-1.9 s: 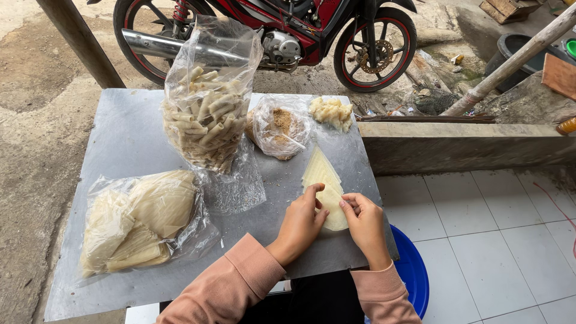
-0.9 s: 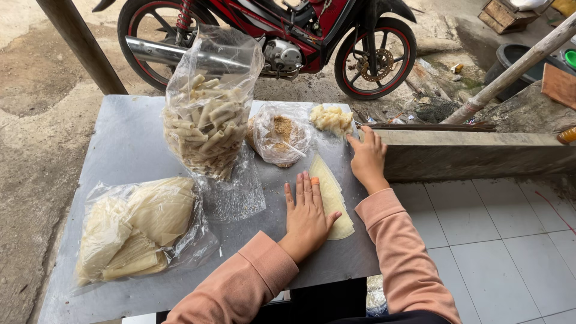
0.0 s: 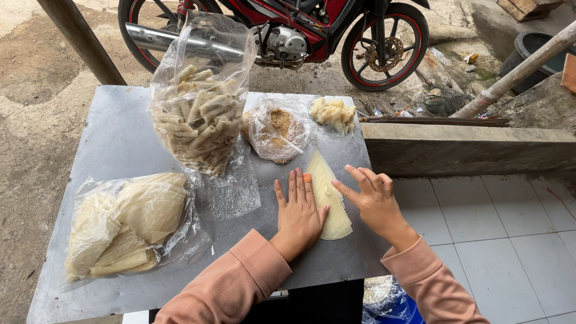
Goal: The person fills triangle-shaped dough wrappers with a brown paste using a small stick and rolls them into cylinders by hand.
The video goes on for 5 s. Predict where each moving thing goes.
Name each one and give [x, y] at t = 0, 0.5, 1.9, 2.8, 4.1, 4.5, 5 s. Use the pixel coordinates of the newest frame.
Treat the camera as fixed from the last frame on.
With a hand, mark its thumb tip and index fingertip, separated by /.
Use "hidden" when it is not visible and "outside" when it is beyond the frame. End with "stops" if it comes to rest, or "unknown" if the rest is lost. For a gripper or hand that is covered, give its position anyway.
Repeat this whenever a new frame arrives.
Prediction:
small clear plastic spoon stick: [292, 145] [292, 145] [292, 145] [292, 145] [292, 145] [296, 136] [299, 132]
left hand: [327, 206]/[304, 175] [328, 204]/[306, 173] [329, 203]/[306, 172] [330, 204]/[307, 173] [334, 207]/[310, 175] [333, 222]/[320, 183] [322, 238]/[320, 208]
right hand: [362, 193]/[334, 182] [350, 179]/[322, 174] [348, 175]/[321, 174] [353, 158]/[315, 154] [313, 147]/[316, 133] [305, 140]/[305, 134] [311, 136]/[310, 134]

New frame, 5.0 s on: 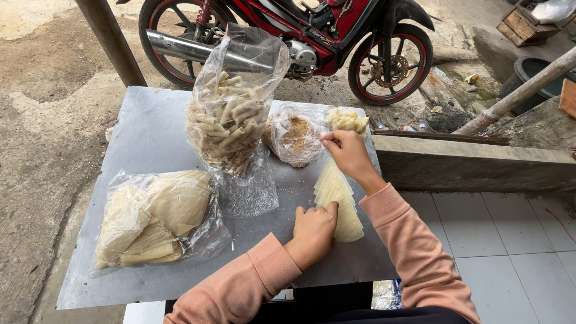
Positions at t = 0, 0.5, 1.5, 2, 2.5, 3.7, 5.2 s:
small clear plastic spoon stick: [311, 139] [335, 159] [351, 230] [368, 219] [294, 149] stops
triangular dough wrapper: [342, 209] [342, 209] [342, 209] [342, 209] [342, 209] [333, 222] [327, 218]
left hand: [331, 240]/[330, 211] [318, 235]/[315, 202] [323, 230]/[310, 204] [316, 224]/[311, 203] [324, 230]/[321, 208] [326, 232]/[327, 207] [332, 224]/[323, 199]
right hand: [324, 142]/[323, 140] [358, 169]/[352, 165] [377, 238]/[368, 228] [385, 227]/[381, 220] [305, 140]/[310, 135] [338, 231]/[344, 227] [327, 222]/[334, 216]

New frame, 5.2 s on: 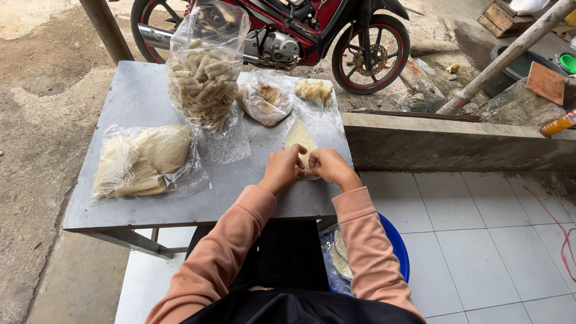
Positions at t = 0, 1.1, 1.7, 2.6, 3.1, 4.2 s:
triangular dough wrapper: [305, 162] [306, 158] [306, 155] [306, 151] [307, 144] [308, 119]
left hand: [312, 172]/[303, 152] [307, 161]/[302, 148] [302, 158]/[299, 152] [301, 150]/[304, 140] [301, 139]/[305, 127] [301, 121]/[300, 106]
right hand: [308, 172]/[314, 168] [310, 162]/[314, 161] [308, 159]/[313, 158] [309, 153]/[311, 148] [323, 153]/[310, 144] [324, 154]/[312, 151]

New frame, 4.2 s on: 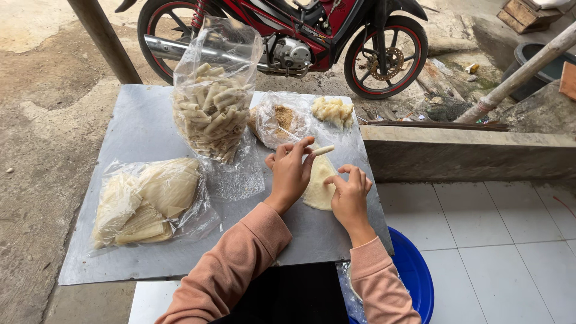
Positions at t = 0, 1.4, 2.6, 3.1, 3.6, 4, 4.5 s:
small clear plastic spoon stick: [289, 133] [298, 118] [313, 162] [305, 235] [305, 246] [330, 207] [286, 141]
triangular dough wrapper: [320, 185] [319, 193] [286, 225] [284, 229] stops
left hand: [314, 154]/[313, 138] [315, 209]/[312, 187] [266, 234]/[258, 213] [268, 238]/[261, 218] [261, 236]/[255, 211] [276, 232]/[266, 208] [279, 229]/[278, 214]
right hand: [339, 187]/[326, 184] [309, 123]/[307, 118] [340, 170]/[336, 165] [331, 235]/[325, 229] [340, 247]/[327, 242] [351, 211]/[349, 204] [300, 139]/[308, 130]

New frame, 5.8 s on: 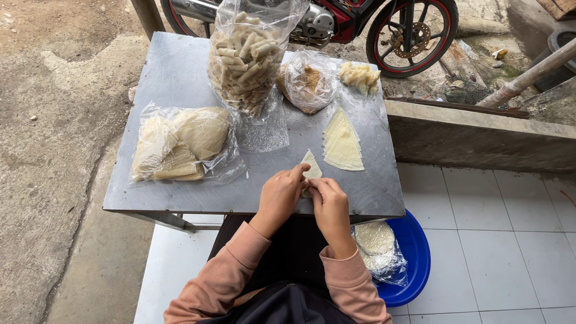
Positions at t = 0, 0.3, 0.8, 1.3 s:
left hand: [306, 181]/[307, 167] [296, 192]/[308, 174] [300, 174]/[300, 164] [302, 185]/[303, 171]

